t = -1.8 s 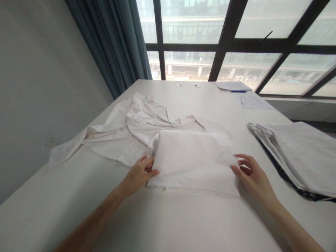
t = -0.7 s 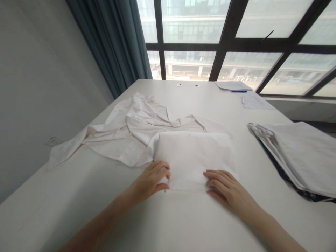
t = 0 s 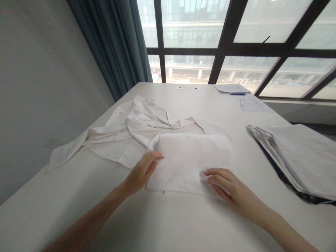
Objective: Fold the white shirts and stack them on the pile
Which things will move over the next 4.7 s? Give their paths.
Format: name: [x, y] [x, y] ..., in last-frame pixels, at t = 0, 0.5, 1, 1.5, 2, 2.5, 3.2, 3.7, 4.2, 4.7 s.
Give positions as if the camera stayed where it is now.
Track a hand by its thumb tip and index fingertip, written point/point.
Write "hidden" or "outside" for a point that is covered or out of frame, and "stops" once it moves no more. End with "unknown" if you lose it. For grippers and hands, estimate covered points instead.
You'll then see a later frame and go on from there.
left hand: [155, 161]/[163, 158] [163, 135]/[166, 135] [164, 136]/[171, 132] [156, 135]/[162, 133] [179, 154]/[181, 141] [179, 158]/[179, 143] [172, 165]/[173, 148] [185, 188]/[188, 169] [175, 202]/[181, 172] [156, 139]/[162, 134]
right hand: [214, 186]/[207, 185] [175, 182]/[165, 173] [175, 186]/[164, 176] [178, 196]/[166, 187] [194, 141]/[187, 137] [193, 144]/[190, 133] [201, 148]/[202, 136] [203, 174]/[198, 159] [214, 192]/[208, 170] [221, 142]/[216, 139]

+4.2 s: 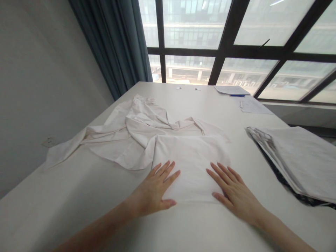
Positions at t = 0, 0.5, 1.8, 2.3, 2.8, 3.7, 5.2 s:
folded white shirt: [190, 168] [191, 169] [192, 181] [192, 180] [192, 180] [191, 183] [190, 193]
left hand: [173, 203]/[180, 173] [155, 140]/[161, 135] [179, 142]/[180, 141] [174, 136]/[179, 139] [165, 140]/[175, 136] [176, 144]/[171, 149] [173, 157]/[162, 154]
right hand: [213, 194]/[207, 171] [221, 143]/[216, 140] [185, 146]/[187, 146] [183, 147]/[195, 150] [184, 146]/[195, 150] [178, 152]/[188, 150] [205, 150]/[213, 156]

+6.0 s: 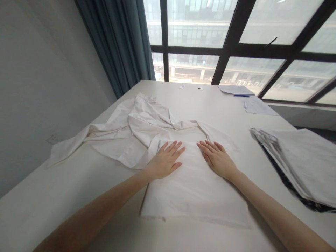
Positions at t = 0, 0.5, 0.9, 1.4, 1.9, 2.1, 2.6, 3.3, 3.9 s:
folded white shirt: [193, 181] [193, 181] [193, 181] [193, 181] [193, 181] [193, 181] [193, 181] [192, 186] [200, 190]
left hand: [181, 163]/[185, 149] [175, 171]/[179, 154] [179, 155]/[188, 149] [182, 165]/[188, 150] [199, 209]/[203, 180] [195, 222]/[205, 193] [179, 217]/[189, 188] [166, 153]/[164, 149] [178, 158]/[176, 161]
right hand: [203, 154]/[197, 145] [214, 171]/[210, 155] [191, 186]/[180, 173] [202, 222]/[188, 216] [201, 161]/[195, 151] [200, 164]/[196, 151] [219, 166]/[217, 152] [183, 145]/[186, 146] [194, 149]/[192, 143]

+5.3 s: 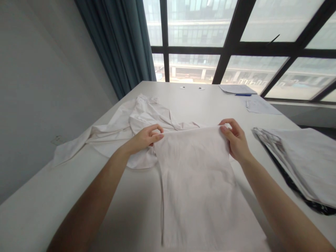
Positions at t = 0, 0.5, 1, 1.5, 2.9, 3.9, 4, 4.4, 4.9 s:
folded white shirt: [200, 185] [200, 186] [186, 176] [186, 179] [186, 179] [188, 181] [190, 181] [195, 184] [198, 190]
left hand: [166, 137]/[162, 137] [167, 136]/[160, 137] [166, 131]/[169, 129] [182, 153]/[185, 143] [175, 189]/[183, 172] [168, 180]/[176, 168] [170, 182]/[178, 167] [174, 185]/[173, 163] [164, 169]/[157, 150]
right hand: [221, 127]/[221, 126] [223, 125]/[225, 126] [203, 143]/[197, 140] [194, 169]/[192, 151] [210, 171]/[208, 155] [204, 167]/[203, 148] [208, 168]/[206, 148] [213, 169]/[213, 152] [217, 177]/[213, 163]

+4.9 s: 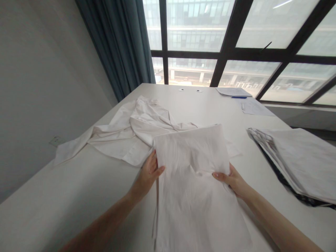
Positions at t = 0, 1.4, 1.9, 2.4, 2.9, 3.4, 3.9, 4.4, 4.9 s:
folded white shirt: [196, 185] [197, 177] [198, 177] [196, 179] [196, 178] [197, 179] [194, 183] [189, 171] [190, 171]
left hand: [164, 165]/[157, 149] [165, 138]/[162, 135] [169, 133]/[162, 143] [175, 135]/[169, 137] [174, 134]/[168, 138] [173, 135]/[173, 132] [172, 134]/[171, 127] [162, 130]/[162, 124] [165, 129]/[161, 130]
right hand: [213, 172]/[210, 160] [228, 144]/[235, 134] [218, 133]/[219, 130] [195, 133]/[193, 134] [195, 134]/[194, 137] [205, 134]/[207, 128] [205, 138]/[203, 137] [208, 136]/[206, 131] [209, 135]/[206, 132]

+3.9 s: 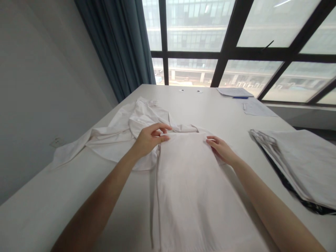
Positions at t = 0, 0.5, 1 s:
folded white shirt: [194, 189] [189, 176] [190, 176]
left hand: [171, 138]/[170, 130] [160, 133]/[161, 126] [163, 132]/[159, 133]

